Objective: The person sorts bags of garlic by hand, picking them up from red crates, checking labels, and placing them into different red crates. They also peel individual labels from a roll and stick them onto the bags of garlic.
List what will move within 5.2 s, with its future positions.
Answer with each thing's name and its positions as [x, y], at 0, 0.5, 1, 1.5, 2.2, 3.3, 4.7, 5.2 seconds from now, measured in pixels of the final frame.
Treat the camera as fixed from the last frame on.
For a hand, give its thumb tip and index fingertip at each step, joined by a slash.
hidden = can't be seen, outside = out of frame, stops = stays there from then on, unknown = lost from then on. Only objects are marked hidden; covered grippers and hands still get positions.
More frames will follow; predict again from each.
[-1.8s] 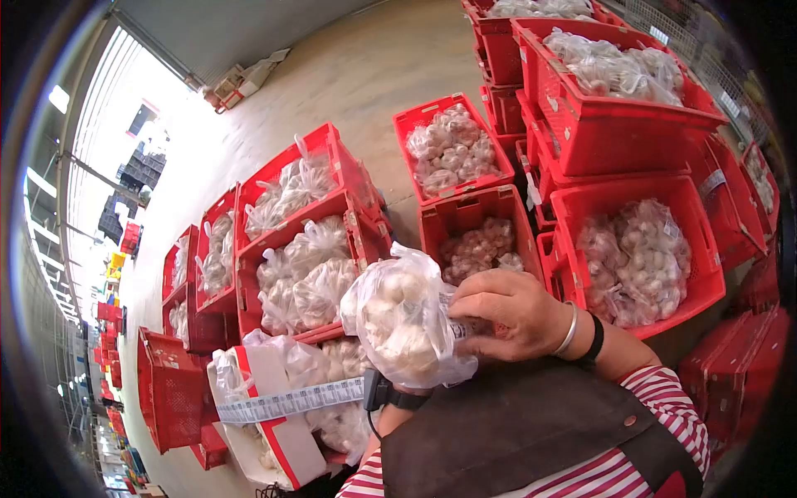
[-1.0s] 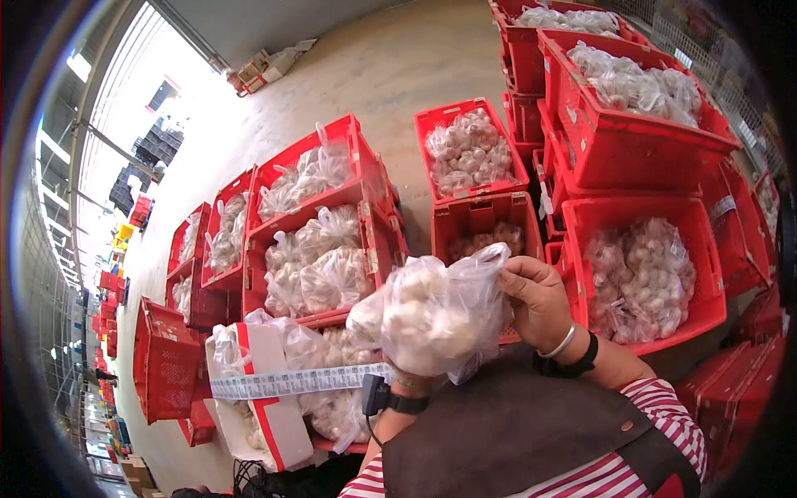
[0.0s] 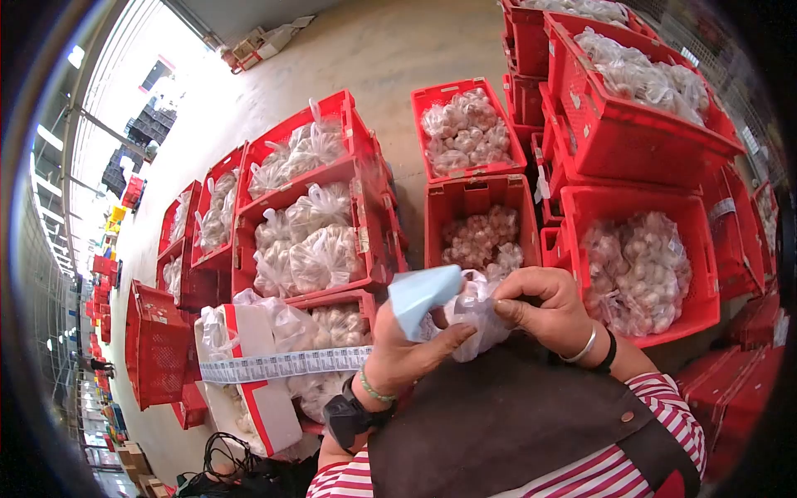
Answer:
clear bag of garlic: [473, 317] [463, 324] [453, 312] [448, 306] [456, 316] [468, 308] [667, 259] [667, 259]
label strip with blue backing: [421, 296] [388, 312] [357, 339] [372, 343] [388, 302] [412, 363] [513, 292] [488, 290]
left hand: [463, 328]/[448, 286] [404, 335]/[403, 331] [329, 342]/[341, 342] [380, 366]/[400, 354] [397, 303]/[411, 281] [400, 302]/[429, 283] [519, 255]/[529, 266] [491, 299]/[493, 293]
right hand: [499, 309]/[499, 304] [508, 284]/[503, 285] [493, 338]/[484, 339] [476, 372]/[460, 363] [466, 281]/[459, 276] [489, 277]/[461, 284] [558, 287]/[557, 259] [496, 279]/[493, 269]

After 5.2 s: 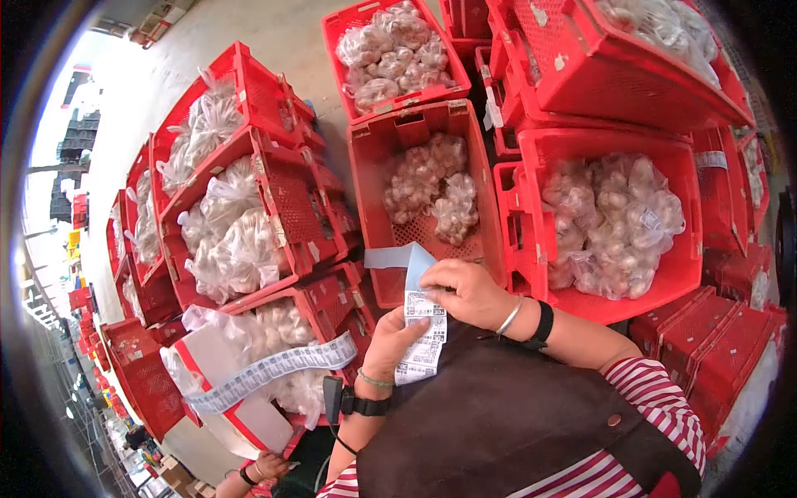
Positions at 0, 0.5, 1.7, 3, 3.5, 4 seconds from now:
clear bag of garlic: [455, 208] [455, 208] [454, 202] [660, 216] [603, 234] [603, 234]
label strip with blue backing: [423, 311] [383, 276] [411, 296] [432, 288] [429, 289] [411, 281]
left hand: [428, 320]/[431, 308] [389, 284]/[393, 275] [407, 310]/[411, 306] [444, 302]/[437, 272] [428, 289]/[434, 274] [414, 301]/[415, 284]
right hand: [431, 300]/[426, 285] [386, 265]/[384, 258] [437, 221]/[437, 216] [704, 232]/[712, 221] [450, 278]/[442, 249] [430, 249]/[429, 227]

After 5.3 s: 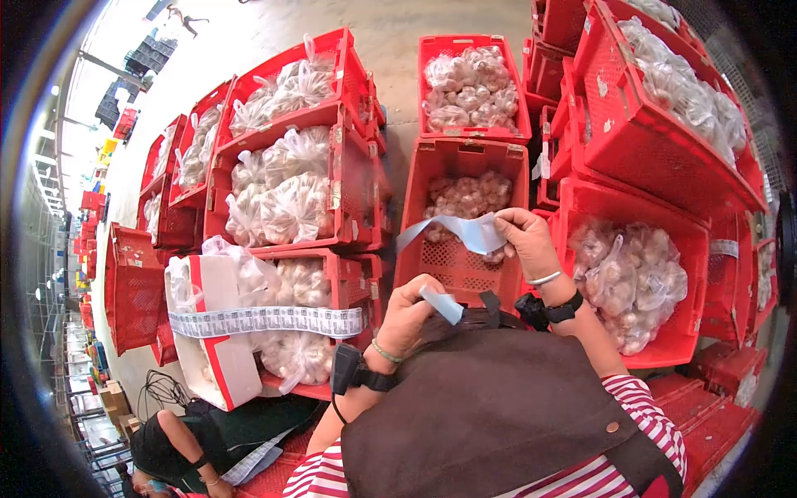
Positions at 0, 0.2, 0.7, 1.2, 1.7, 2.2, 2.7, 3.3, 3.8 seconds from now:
label strip with blue backing: [471, 234] [468, 237] [437, 251] [433, 246] [434, 247] [441, 253] [443, 293] [404, 281] [428, 309]
small white printed label: hidden hidden hidden hidden hidden hidden [473, 280] [523, 207] [474, 250]
left hand: [439, 301]/[445, 296] [424, 281]/[443, 289] [443, 257]/[448, 269] [429, 250]/[438, 256] [432, 251]/[441, 257] [425, 265]/[431, 241] [455, 273]/[456, 277] [398, 255]/[408, 259] [426, 307]/[430, 314]
right hand: [499, 220]/[493, 221] [499, 225]/[495, 223] [488, 257]/[482, 250] [478, 270]/[467, 246] [470, 260]/[463, 251] [493, 256]/[485, 252] [508, 262]/[483, 236] [528, 212]/[525, 207] [476, 248]/[478, 246]

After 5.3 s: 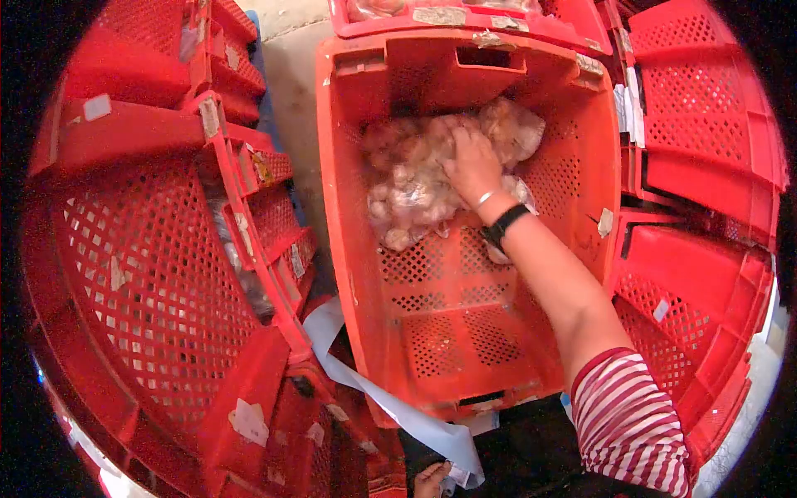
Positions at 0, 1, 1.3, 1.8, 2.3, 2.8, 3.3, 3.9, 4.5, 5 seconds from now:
clear bag of garlic: [446, 156] [562, 466] [549, 458] [589, 379] [680, 277] [709, 258] stops
clear bag of garlic: [513, 209] [513, 209] [513, 209] [513, 209] [513, 209] [513, 209] [513, 209] [513, 209] [503, 215] [483, 251]
label strip with blue backing: [448, 446] hidden hidden hidden hidden hidden outside [441, 454] [439, 445] [434, 458]

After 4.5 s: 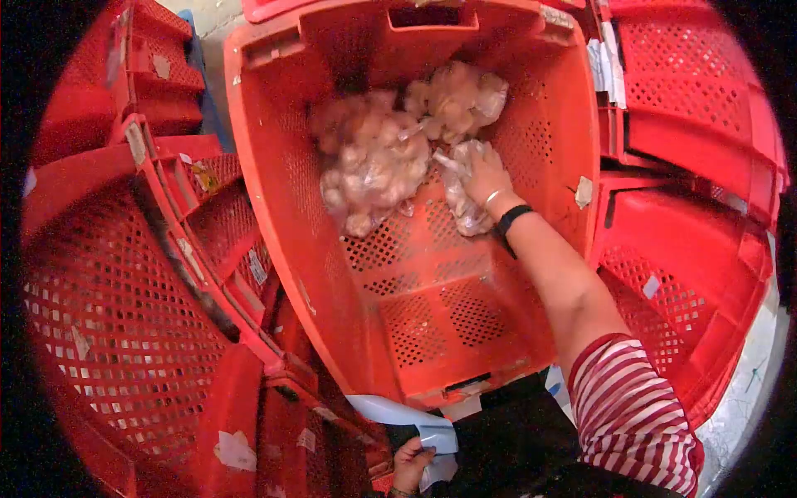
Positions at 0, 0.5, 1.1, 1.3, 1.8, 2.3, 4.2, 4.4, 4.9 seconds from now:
clear bag of garlic: [471, 187] [450, 226] hidden hidden hidden hidden [709, 325] stops
right hand: [474, 174]/[474, 147] [459, 244]/[457, 230] unknown

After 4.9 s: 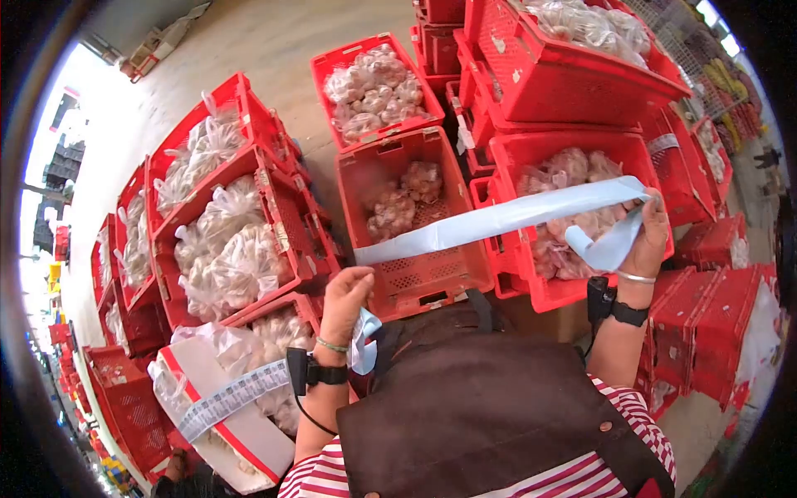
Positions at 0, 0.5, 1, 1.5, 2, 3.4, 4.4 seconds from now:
label strip with blue backing: [498, 220] [628, 299] [656, 285] [638, 246] [689, 214] [707, 220] [701, 212]
left hand: [377, 280]/[377, 270] [493, 322]/[493, 312] [657, 294]/[647, 277] [645, 200]/[640, 202] [701, 194]/[697, 195] [705, 331]/[704, 320] [706, 258]/[699, 254]
right hand: [651, 201]/[642, 190] [732, 306]/[720, 302] [652, 302]/[678, 251] [639, 302]/[629, 274] [686, 247]/[670, 226] [692, 184]/[681, 182] [695, 149]/[691, 151]

